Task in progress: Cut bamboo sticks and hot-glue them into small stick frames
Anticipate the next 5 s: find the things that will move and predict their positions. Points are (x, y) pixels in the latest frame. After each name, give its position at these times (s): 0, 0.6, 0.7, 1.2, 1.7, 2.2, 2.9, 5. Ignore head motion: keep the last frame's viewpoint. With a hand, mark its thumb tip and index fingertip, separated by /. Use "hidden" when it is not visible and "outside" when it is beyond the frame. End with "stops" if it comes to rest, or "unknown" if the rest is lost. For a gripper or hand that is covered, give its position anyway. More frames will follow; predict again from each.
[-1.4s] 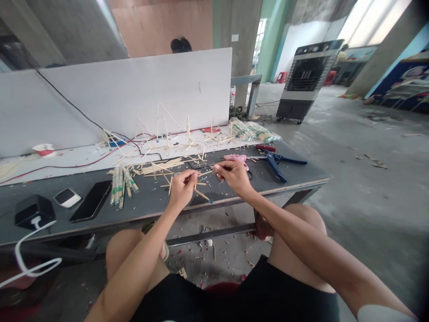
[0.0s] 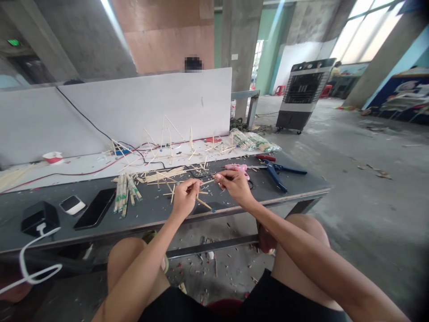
triangular bamboo stick frame: (202, 192) (203, 193) (203, 193) (203, 192) (203, 193) (203, 190) (196, 182) (201, 185)
left hand: (201, 182)/(203, 185) (201, 182)/(204, 185) (201, 182)/(204, 185) (201, 182)/(204, 185) (202, 182)/(204, 186) (202, 179)/(204, 182) (193, 173)/(196, 176) (207, 178)/(201, 176)
right hand: (216, 175)/(215, 179) (216, 175)/(214, 179) (216, 176)/(214, 179) (216, 175)/(215, 179) (216, 175)/(215, 179) (217, 171)/(215, 176) (246, 155)/(246, 160) (214, 178)/(209, 171)

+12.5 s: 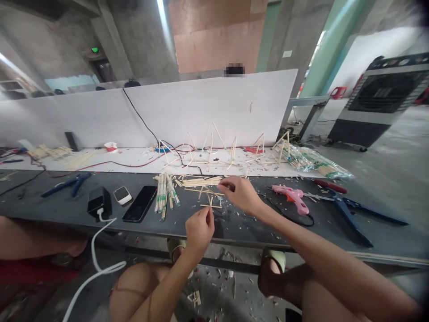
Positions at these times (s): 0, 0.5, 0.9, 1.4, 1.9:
cross-shaped bamboo stick piece: (210, 206) (210, 205) (208, 199) (152, 175) (152, 163)
small braced bamboo stick frame: (206, 193) (207, 191) (205, 190) (217, 177) (205, 184)
left hand: (210, 210)/(211, 213) (208, 205)/(207, 204) (210, 201)/(210, 205) (149, 169)/(150, 174) (151, 162)/(152, 166)
right hand: (219, 187)/(219, 188) (209, 188)/(209, 181) (210, 191)/(208, 194) (221, 176)/(223, 179) (204, 183)/(206, 186)

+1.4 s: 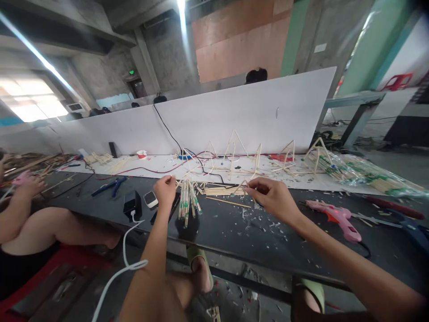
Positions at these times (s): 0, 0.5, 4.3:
cross-shaped bamboo stick piece: (176, 182) (176, 170) hidden
small braced bamboo stick frame: (242, 188) (228, 194) (175, 161)
left hand: (175, 177)/(175, 181) (176, 169)/(177, 173) unknown
right hand: (247, 188)/(249, 191) (228, 193)/(229, 197) (174, 163)/(174, 163)

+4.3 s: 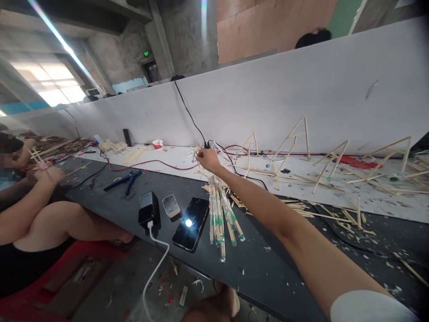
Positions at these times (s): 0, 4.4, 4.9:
right hand: (198, 158)/(198, 158) outside outside

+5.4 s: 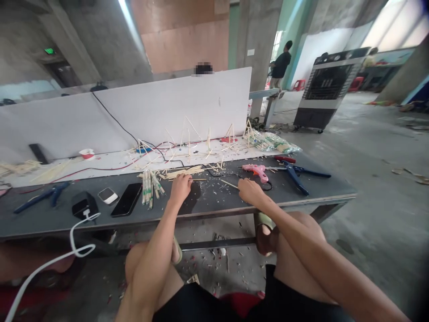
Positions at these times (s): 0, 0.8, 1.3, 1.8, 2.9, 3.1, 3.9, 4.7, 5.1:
short bamboo stick: (229, 184) (207, 182) (213, 177) (219, 181) (210, 176) (211, 177) (211, 172) (216, 180) (216, 179)
blue-handled cutters: (295, 173) (295, 173) (295, 173) (295, 173) (300, 170) (296, 168) (287, 177) (229, 193) (229, 192)
left hand: (193, 181)/(196, 181) (201, 175)/(198, 176) (202, 175)/(204, 176) (207, 177)/(210, 179) (209, 180)/(210, 177) (209, 181)/(210, 179) (209, 175)/(211, 176) (214, 181)/(215, 182) (213, 180)/(212, 181)
right hand: (242, 190)/(239, 189) (217, 186)/(215, 186) (227, 175)/(225, 177) (232, 176)/(230, 177) (289, 174)/(305, 169) (289, 174)/(301, 165) (277, 186)/(280, 186) (224, 203)/(227, 206) (224, 202)/(227, 202)

